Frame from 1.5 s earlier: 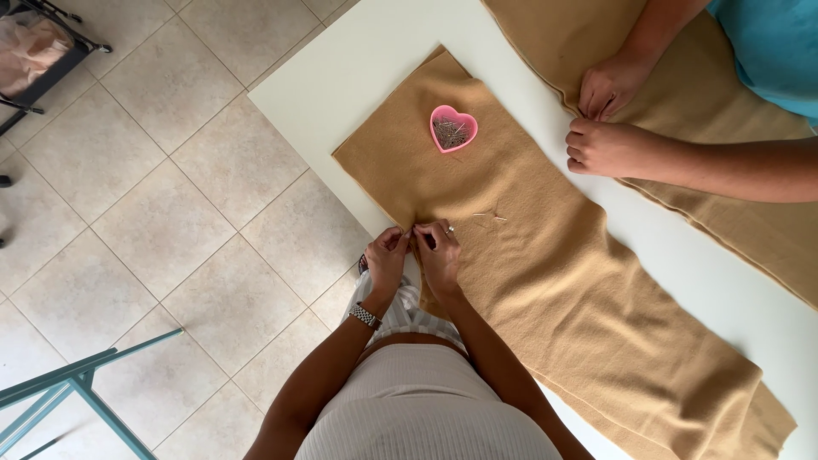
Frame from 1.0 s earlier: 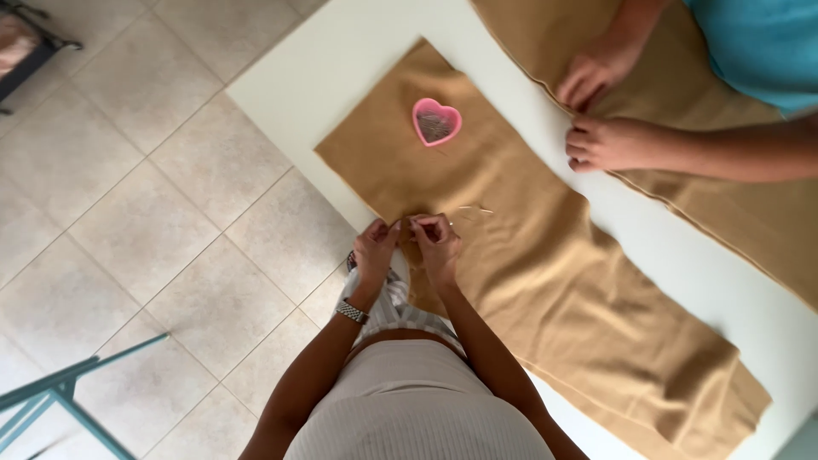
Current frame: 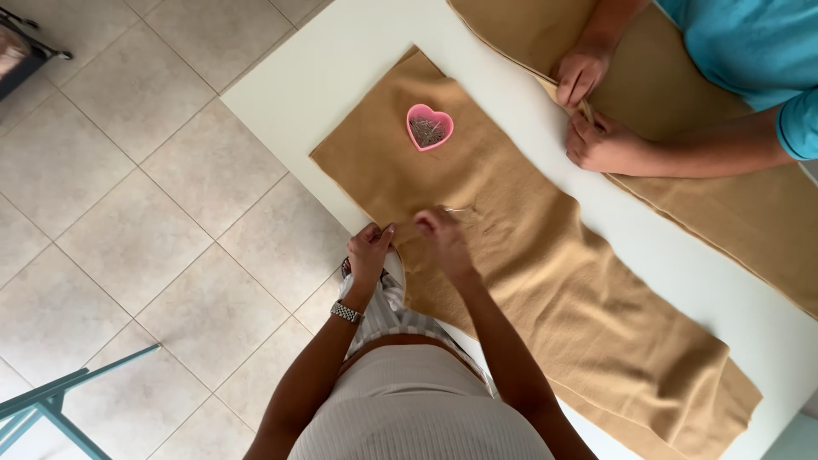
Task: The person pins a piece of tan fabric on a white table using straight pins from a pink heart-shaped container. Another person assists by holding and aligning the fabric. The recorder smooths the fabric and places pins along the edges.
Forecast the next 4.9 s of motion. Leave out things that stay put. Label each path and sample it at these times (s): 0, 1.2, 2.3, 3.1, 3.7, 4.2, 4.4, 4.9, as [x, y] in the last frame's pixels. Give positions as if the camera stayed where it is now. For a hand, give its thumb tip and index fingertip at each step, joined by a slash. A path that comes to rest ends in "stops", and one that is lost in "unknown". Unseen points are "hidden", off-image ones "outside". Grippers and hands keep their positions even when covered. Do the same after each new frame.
straight pin: [414, 222] [394, 226] [402, 224] [399, 222] [400, 224] [402, 222] [401, 223] hidden
left hand: [392, 226]/[386, 243] [395, 229]/[389, 229] [398, 229]/[397, 230] [405, 227]/[400, 229] [403, 229]/[396, 228] [405, 228]/[398, 226] [403, 229]/[396, 228] [386, 214]/[383, 212]
right hand: [418, 222]/[417, 220] [401, 223]/[399, 221] [408, 222]/[405, 216] [407, 226]/[400, 218] [407, 226]/[403, 217] [408, 225]/[404, 215] [409, 227]/[407, 214] [391, 258]/[389, 245]

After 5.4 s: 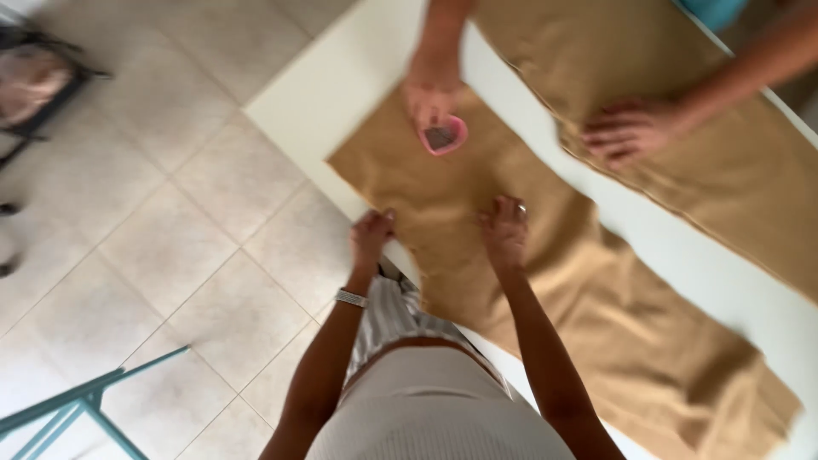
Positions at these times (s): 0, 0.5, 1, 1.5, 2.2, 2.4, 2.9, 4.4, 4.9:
tan fabric piece: [547, 264] [547, 265] [544, 267] [548, 269] [543, 259] [545, 260] [542, 260] [538, 243] [541, 250]
straight pin: hidden [505, 202] [393, 213] [396, 211] [401, 208] [403, 207] [401, 211] [394, 218] [394, 217]
right hand: [481, 210]/[497, 194] [503, 202]/[503, 197] [401, 211]/[394, 208] [410, 207]/[401, 205] [412, 209]/[407, 209] [416, 210]/[410, 206] [418, 216]/[407, 206] [396, 222]/[393, 217] [394, 219]/[397, 218]

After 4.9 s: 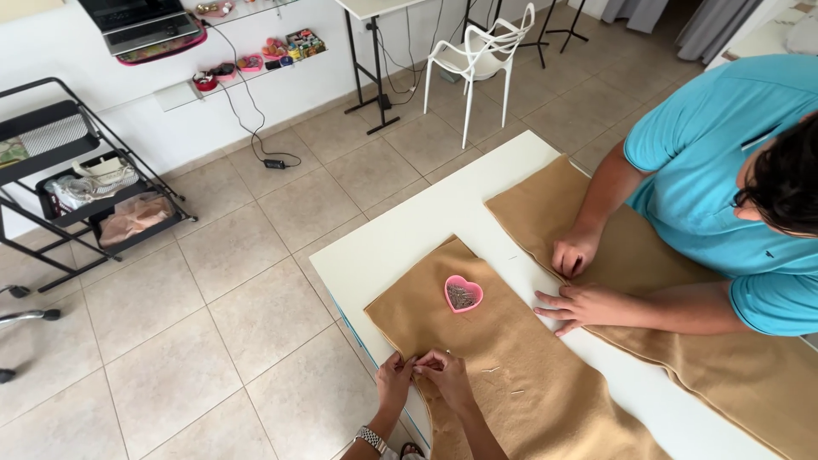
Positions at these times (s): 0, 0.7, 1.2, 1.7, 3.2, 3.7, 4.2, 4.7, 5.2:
tan fabric piece: [552, 419] [554, 422] [552, 421] [554, 423] [550, 435] [555, 435] [564, 432] [550, 426] [537, 415]
straight pin: hidden hidden hidden hidden hidden hidden [491, 367] [405, 343] [402, 339]
left hand: [414, 358]/[407, 370] [416, 360]/[411, 366] [420, 359]/[408, 366] [417, 359]/[416, 360] [406, 347]/[393, 335] [405, 350]/[387, 333] [394, 337]/[380, 324] [408, 345]/[399, 351] [397, 338]/[390, 350]
right hand: [414, 367]/[417, 366] [429, 360]/[425, 358] [434, 357]/[428, 357] [435, 358]/[428, 357] [606, 419]/[594, 397] [487, 372]/[490, 362] [492, 367]/[493, 354] [409, 337]/[414, 335] [407, 336]/[412, 336]

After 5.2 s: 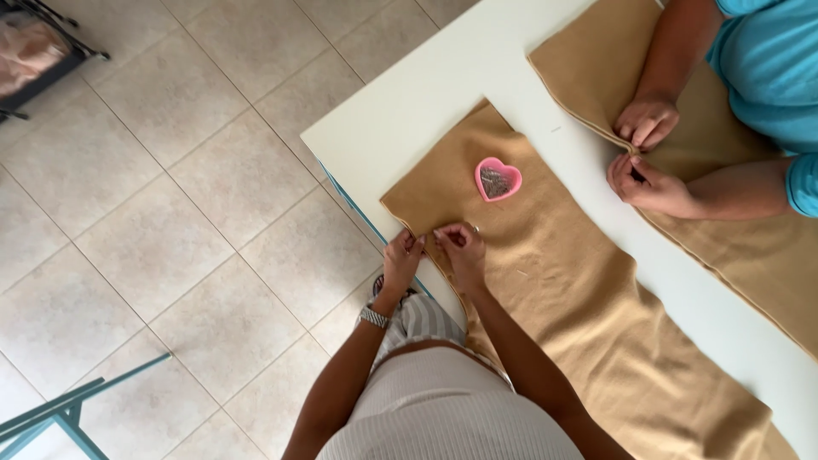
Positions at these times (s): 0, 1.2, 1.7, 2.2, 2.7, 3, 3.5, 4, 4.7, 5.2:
straight pin: hidden hidden hidden [515, 283] [462, 232] [404, 210] hidden hidden [411, 214] [417, 212]
left hand: [426, 235]/[420, 249] [425, 241]/[428, 238] [424, 244]/[425, 242] [405, 217]/[398, 210] [412, 215]/[400, 214] [402, 215]/[399, 217] [404, 217]/[395, 222] [401, 222]/[398, 223] [411, 217]/[405, 224] [410, 215]/[405, 223]
right hand: [437, 232]/[442, 230] [437, 233]/[439, 233] [447, 239]/[444, 232] [512, 276]/[521, 271] [463, 235]/[466, 230] [408, 214]/[407, 209] [410, 215]/[409, 210] [411, 213]/[413, 210] [412, 212]/[415, 209] [420, 211]/[423, 213]

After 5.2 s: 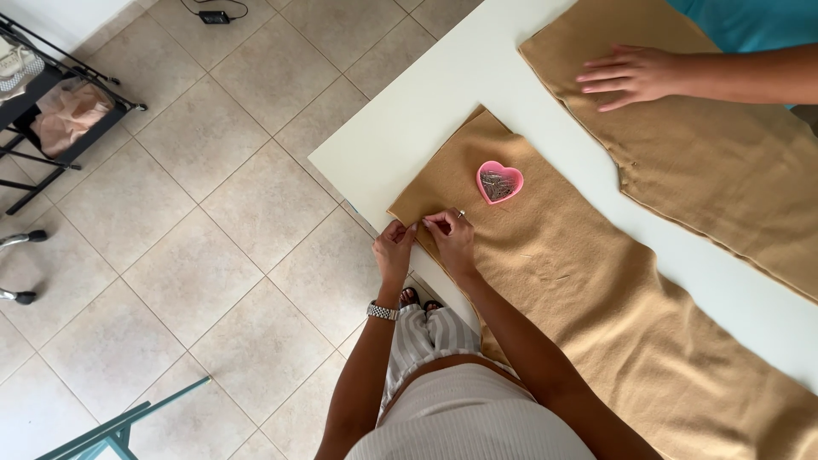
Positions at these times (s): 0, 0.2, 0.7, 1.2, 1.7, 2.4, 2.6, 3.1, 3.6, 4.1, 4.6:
tan fabric piece: [601, 309] [587, 298] [594, 305] [594, 300] [596, 298] [599, 309] [597, 309] stops

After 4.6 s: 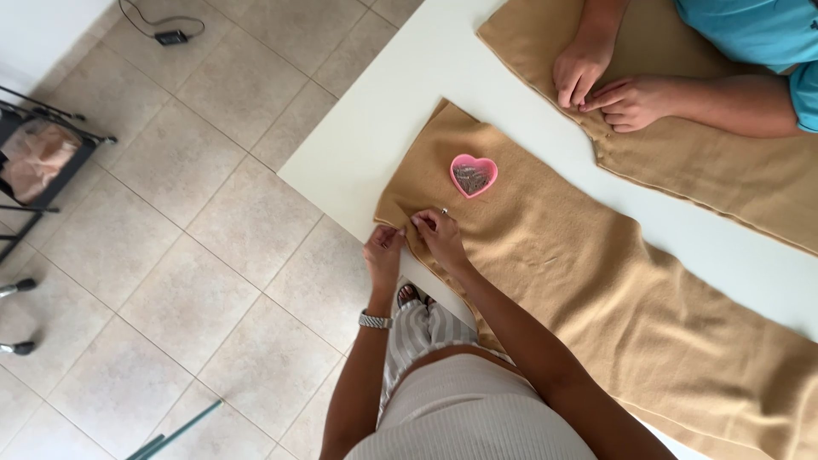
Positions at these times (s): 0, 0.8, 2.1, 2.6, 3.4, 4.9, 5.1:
straight pin: hidden [516, 246] [379, 212] stops
left hand: [403, 231]/[400, 227] [375, 219]/[369, 219] [380, 214]/[377, 213] stops
right hand: [415, 220]/[412, 218] [512, 243]/[514, 236] [380, 210]/[381, 204] [375, 208]/[381, 205] [384, 206]/[389, 207] [388, 209]/[392, 210] [387, 212]/[388, 214]

